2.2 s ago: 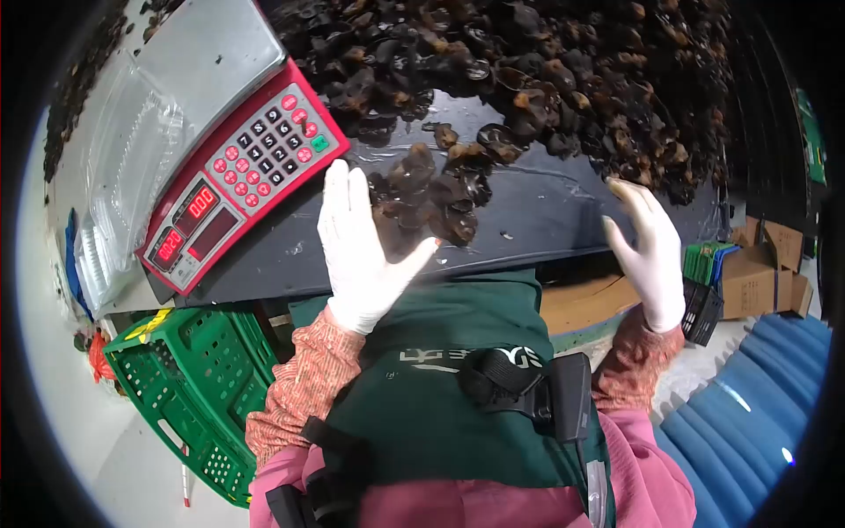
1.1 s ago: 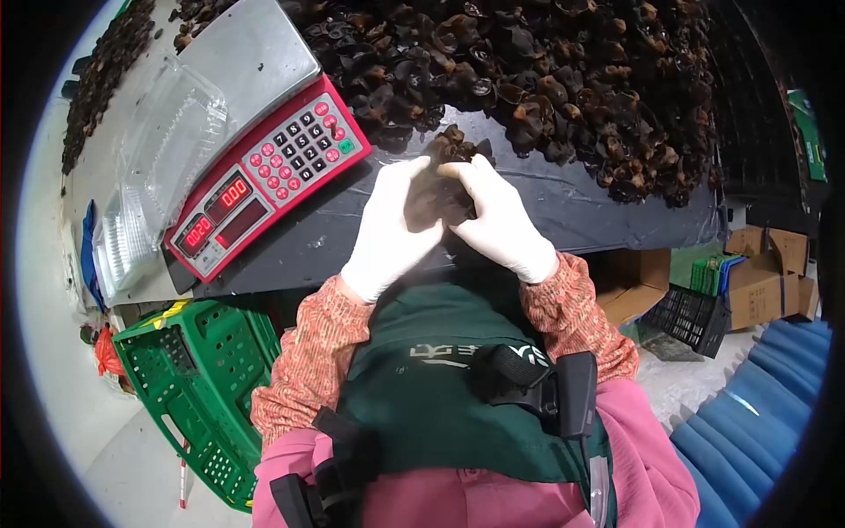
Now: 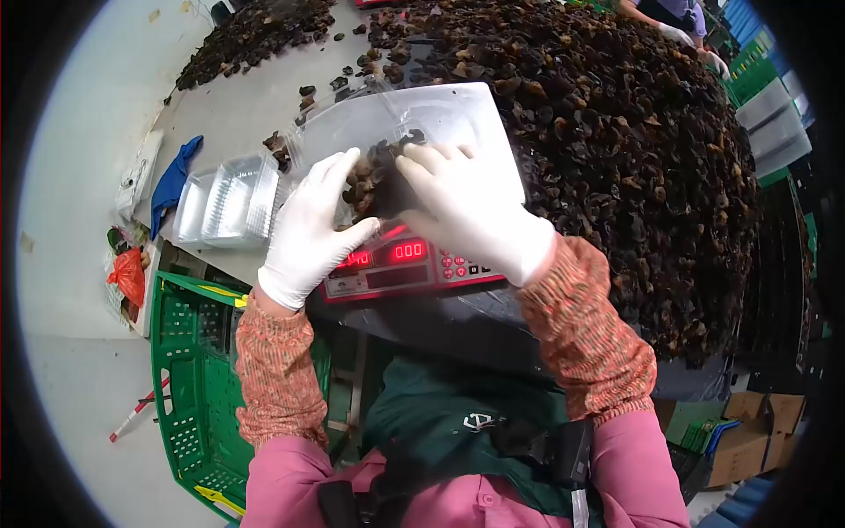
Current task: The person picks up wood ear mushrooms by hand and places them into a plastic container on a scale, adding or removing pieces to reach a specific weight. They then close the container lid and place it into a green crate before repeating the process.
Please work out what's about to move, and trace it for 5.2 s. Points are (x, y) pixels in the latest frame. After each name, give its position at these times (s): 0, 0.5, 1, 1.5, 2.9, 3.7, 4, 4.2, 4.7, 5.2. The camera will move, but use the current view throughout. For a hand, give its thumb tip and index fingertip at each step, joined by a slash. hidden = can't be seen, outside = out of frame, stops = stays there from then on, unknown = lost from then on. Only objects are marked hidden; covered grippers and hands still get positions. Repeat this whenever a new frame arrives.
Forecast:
large handful of wood ear mushrooms: (380, 182) (408, 187) stops
small handful of wood ear mushrooms: hidden hidden hidden hidden (535, 327) (507, 342) (503, 341) (509, 347) (524, 359) (519, 357)
dark wood ear mushroom piece: hidden (410, 135) (418, 121) (590, 306) hidden hidden hidden hidden hidden hidden
left hand: (364, 222)/(354, 151) (414, 149)/(399, 138) (444, 153)/(448, 136) (520, 348)/(532, 327) (504, 299)/(535, 314) (495, 313)/(518, 320) (494, 315)/(515, 321) (501, 319)/(521, 326) (522, 331)/(537, 341) (516, 329)/(531, 337)
right hand: (416, 209)/(413, 174) (537, 273)/(542, 236) (569, 304)/(569, 265) (642, 389)/(641, 384) (552, 318)/(549, 298) (549, 260)/(568, 252) (570, 303)/(578, 301) (610, 364)/(617, 363) (634, 305)/(660, 289) (554, 357)/(561, 331)

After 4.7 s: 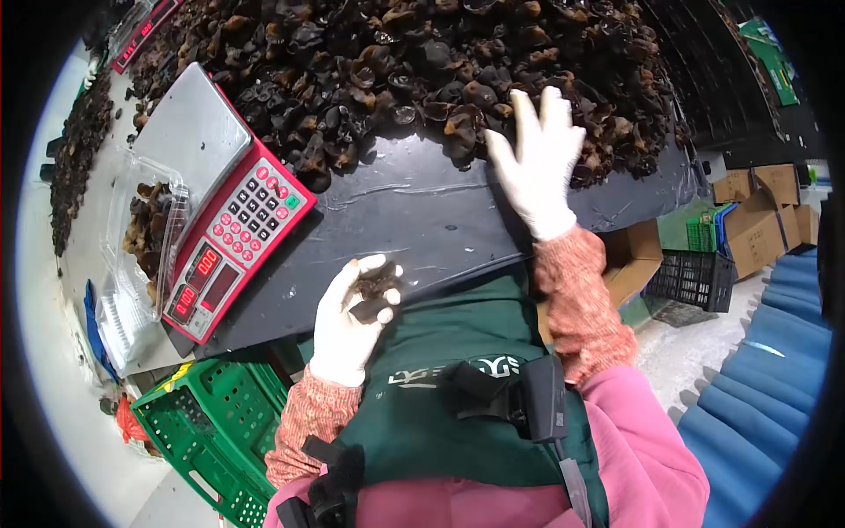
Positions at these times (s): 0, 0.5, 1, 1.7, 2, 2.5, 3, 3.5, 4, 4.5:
small handful of wood ear mushrooms: (374, 290) (373, 288) (372, 291) (389, 284) (382, 297) (352, 261) (128, 234) hidden hidden hidden
small handful of wood ear mushrooms: hidden hidden hidden hidden hidden hidden hidden (320, 258) (344, 256) (345, 252)
left hand: (348, 263)/(379, 260) (347, 262)/(377, 257) (348, 263)/(377, 261) (383, 252)/(397, 245) (368, 266)/(386, 253) (335, 241)/(351, 230) (130, 231)/(116, 212) (305, 233)/(339, 220) (313, 226)/(350, 226) (324, 226)/(360, 226)
right hand: (493, 143)/(516, 104) (419, 262)/(395, 233) (489, 217)/(495, 191) (405, 273)/(396, 240) (381, 316)/(375, 273) (389, 251)/(383, 201) (405, 183)/(394, 166) (358, 216)/(346, 187) (333, 189)/(322, 164) (386, 189)/(375, 176)

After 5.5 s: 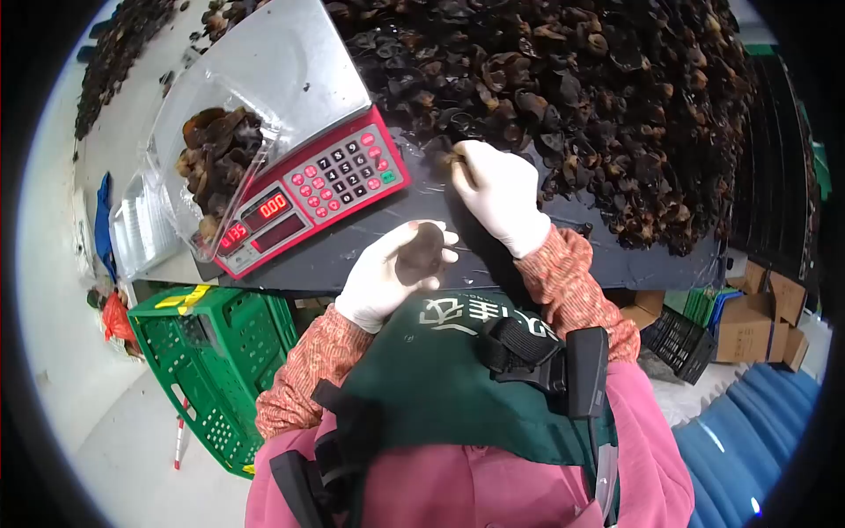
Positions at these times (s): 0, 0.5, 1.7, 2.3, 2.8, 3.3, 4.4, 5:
small handful of wood ear mushrooms: (420, 253) (433, 245) (453, 275) (469, 274) (453, 276) (427, 288) hidden hidden
left hand: (409, 227)/(440, 226) (427, 217)/(451, 209) (441, 227)/(478, 240) (462, 233)/(487, 246) (444, 237)/(471, 248) (400, 247)/(440, 252) (135, 193)/(136, 165) (155, 268)/(155, 247)
right hand: (457, 164)/(460, 150) (474, 212)/(476, 199) (491, 281)/(493, 254) (567, 243)/(580, 222) (532, 261)/(535, 246) (508, 291)/(518, 246) (613, 286)/(630, 258) (497, 215)/(489, 178)

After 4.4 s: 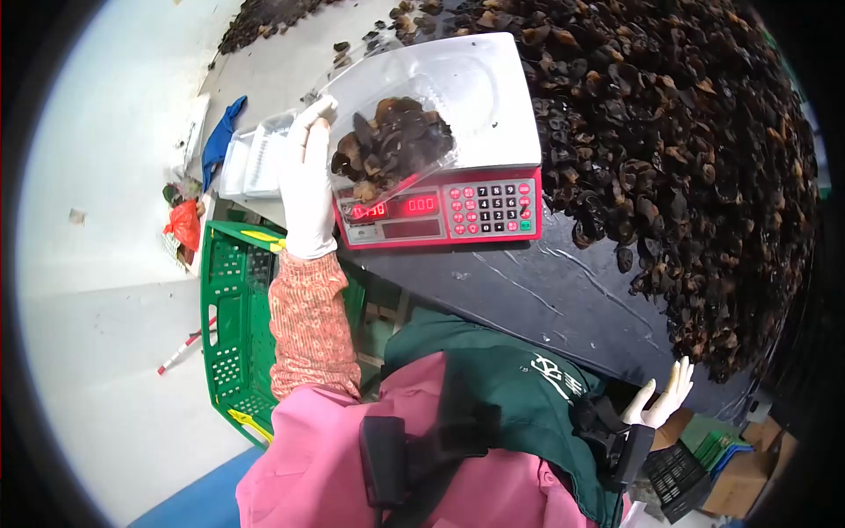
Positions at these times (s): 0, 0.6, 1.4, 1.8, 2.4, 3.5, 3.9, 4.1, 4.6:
dark wood ear mushroom piece: hidden hidden hidden hidden (618, 321) (561, 314) (640, 397) hidden hidden
thin dark wood ear mushroom piece: hidden hidden hidden (559, 292) (559, 292) (559, 292) (559, 292) (557, 285) (534, 296)
left hand: (320, 125)/(329, 103) (290, 196)/(296, 180) (307, 193)/(310, 177) (301, 195)/(306, 180) (350, 188)/(336, 166) (560, 312)/(568, 300) (527, 294)/(534, 282) (552, 295)/(555, 281) (532, 286)/(533, 278)
right hand: (657, 383)/(680, 361) (596, 289)/(603, 256) (638, 283)/(660, 255) (586, 308)/(591, 285) (633, 322)/(639, 308) (585, 321)/(574, 315) (646, 401)/(655, 394) (637, 382)/(648, 370) (590, 270)/(597, 256)

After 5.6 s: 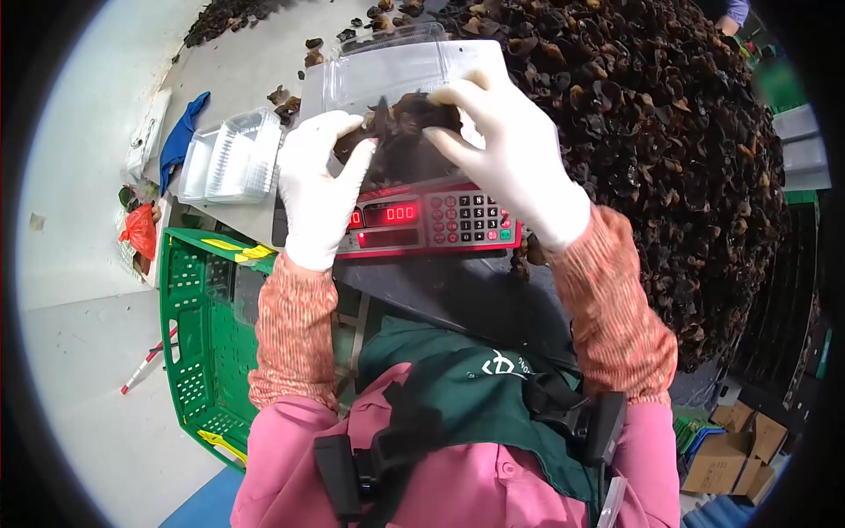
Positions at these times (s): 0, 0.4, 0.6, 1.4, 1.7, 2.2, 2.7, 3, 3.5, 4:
small brown wood ear mushroom piece: hidden hidden hidden (369, 110) (371, 75) (625, 264) hidden hidden hidden hidden
large brown wood ear mushroom piece: hidden hidden hidden hidden (537, 245) (537, 245) (537, 245) (537, 245) (560, 228) (367, 85)
left hand: (362, 147)/(355, 122) (293, 166)/(280, 142) (286, 198)/(278, 177) (307, 210)/(301, 188) (300, 214)/(294, 193) (292, 216)/(287, 195) (303, 181)/(300, 165) (297, 198)/(296, 190) (304, 190)/(310, 181) (316, 209)/(316, 195)
right hand: (438, 134)/(444, 104) (500, 75)/(494, 67) (512, 71)/(503, 69) (375, 100)/(372, 99) (383, 68)/(380, 72) (625, 263)/(620, 268) (627, 378)/(631, 374) (556, 281)/(564, 268) (574, 240)/(552, 242) (388, 89)/(394, 106)

